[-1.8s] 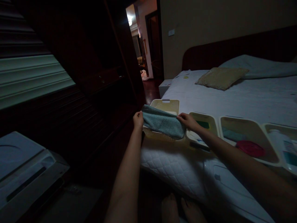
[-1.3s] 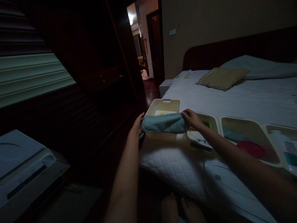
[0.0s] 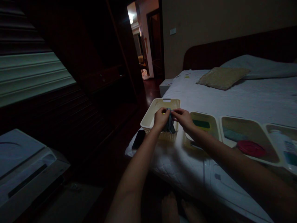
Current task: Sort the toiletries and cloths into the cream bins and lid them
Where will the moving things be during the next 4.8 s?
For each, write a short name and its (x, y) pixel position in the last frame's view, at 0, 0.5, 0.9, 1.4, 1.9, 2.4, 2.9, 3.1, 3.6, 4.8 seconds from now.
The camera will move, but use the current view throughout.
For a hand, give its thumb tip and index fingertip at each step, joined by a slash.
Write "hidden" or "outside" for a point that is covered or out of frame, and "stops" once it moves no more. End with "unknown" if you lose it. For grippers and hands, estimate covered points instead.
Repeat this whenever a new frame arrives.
left hand: (169, 110)/(169, 111) (171, 111)/(172, 111) (171, 114)/(172, 111) (158, 109)/(160, 111) (156, 110)/(156, 112) (165, 116)/(165, 116) (163, 118)/(162, 117) (163, 120)/(162, 118) (160, 121)/(161, 118) (163, 123)/(161, 118)
right hand: (170, 111)/(172, 112) (170, 111)/(169, 111) (173, 117)/(166, 111) (174, 112)/(177, 105) (172, 115)/(171, 113) (176, 112)/(175, 110) (171, 122)/(169, 118) (173, 122)/(172, 118) (177, 124)/(172, 119) (173, 123)/(174, 119)

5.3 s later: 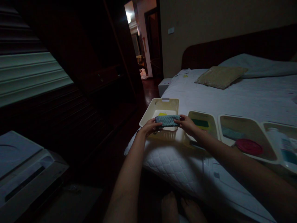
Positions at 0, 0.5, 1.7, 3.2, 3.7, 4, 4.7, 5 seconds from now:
teal waffle-weave cloth: (167, 121) (166, 121) (262, 130) outside outside outside outside outside
left hand: (163, 123)/(162, 120) (161, 122)/(159, 121) (255, 136)/(253, 135) outside outside outside (208, 123)/(203, 122) (182, 125)/(178, 123)
right hand: (173, 121)/(175, 118) (173, 121)/(174, 118) (274, 124)/(266, 117) outside outside outside (222, 121)/(219, 117) (192, 117)/(190, 114)

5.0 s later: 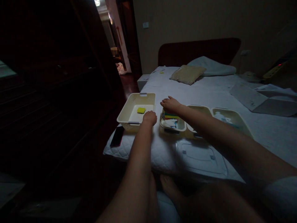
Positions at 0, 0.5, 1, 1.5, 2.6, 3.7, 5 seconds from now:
yellow and green sponge: (141, 110) (141, 110) (141, 110) (141, 111) (140, 113) (142, 112) (147, 112)
left hand: (157, 116)/(154, 115) (139, 116)/(136, 117) (134, 116)/(131, 115) (135, 119)/(133, 118) (136, 121)/(134, 119) (134, 115)/(133, 114) (144, 116)/(145, 109)
right hand: (164, 108)/(162, 106) (150, 113)/(150, 111) (145, 114)/(145, 113) (145, 110)/(145, 109) (141, 113)/(141, 111) (143, 114)/(142, 110) (150, 116)/(147, 112)

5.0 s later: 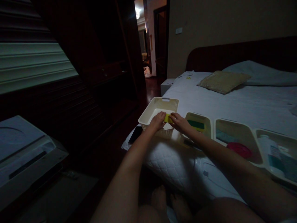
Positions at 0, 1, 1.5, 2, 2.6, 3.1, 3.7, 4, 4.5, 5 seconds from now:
yellow and green sponge: (168, 118) (164, 119) (166, 117) (161, 120) (160, 120) (159, 122) (159, 121) (159, 122) (160, 120) (160, 118)
left hand: (165, 122)/(166, 115) (157, 120)/(160, 115) (155, 119)/(155, 114) (157, 114)/(157, 119) (161, 118)/(160, 119) (160, 119)/(157, 118) (159, 119)/(157, 117) (159, 118)/(157, 117) (160, 118)/(156, 117) (158, 119)/(154, 117)
right hand: (171, 123)/(168, 118) (164, 121)/(168, 118) (169, 121)/(169, 117) (168, 123)/(165, 121) (167, 124)/(163, 123) (165, 117)/(166, 113) (164, 120)/(164, 121) (164, 120)/(164, 120) (166, 119)/(166, 119) (166, 117)/(166, 117)

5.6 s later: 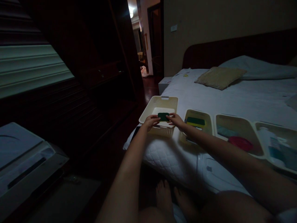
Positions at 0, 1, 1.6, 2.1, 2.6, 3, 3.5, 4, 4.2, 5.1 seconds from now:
yellow and green sponge: (163, 116) (218, 110) outside outside outside outside outside outside stops
left hand: (161, 118)/(158, 116) (214, 111)/(209, 107) (295, 135)/outside outside outside/(287, 168) (290, 172)/(285, 173) (291, 165)/(289, 166) (219, 124)/(217, 123) (195, 118)/(193, 116) (151, 115)/(150, 112)
right hand: (166, 115)/(168, 115) (222, 112)/(222, 110) outside/(296, 131) outside outside outside outside (231, 125)/(229, 123) (205, 119)/(204, 116) (175, 114)/(177, 112)

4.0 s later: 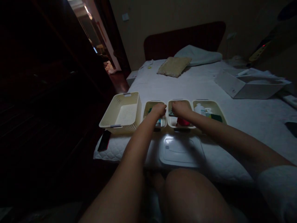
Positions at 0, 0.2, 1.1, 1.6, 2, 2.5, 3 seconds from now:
left hand: (165, 110)/(165, 109) (147, 110)/(147, 109) (111, 116)/(111, 114) (105, 122)/(105, 121) (100, 122)/(100, 120) (102, 121)/(102, 120) (115, 108)/(115, 104)
right hand: (173, 108)/(174, 107) (154, 109)/(154, 106) (135, 109)/(138, 107) (136, 110)/(137, 108) (132, 110)/(132, 108) (133, 110)/(134, 108) (135, 105)/(136, 103)

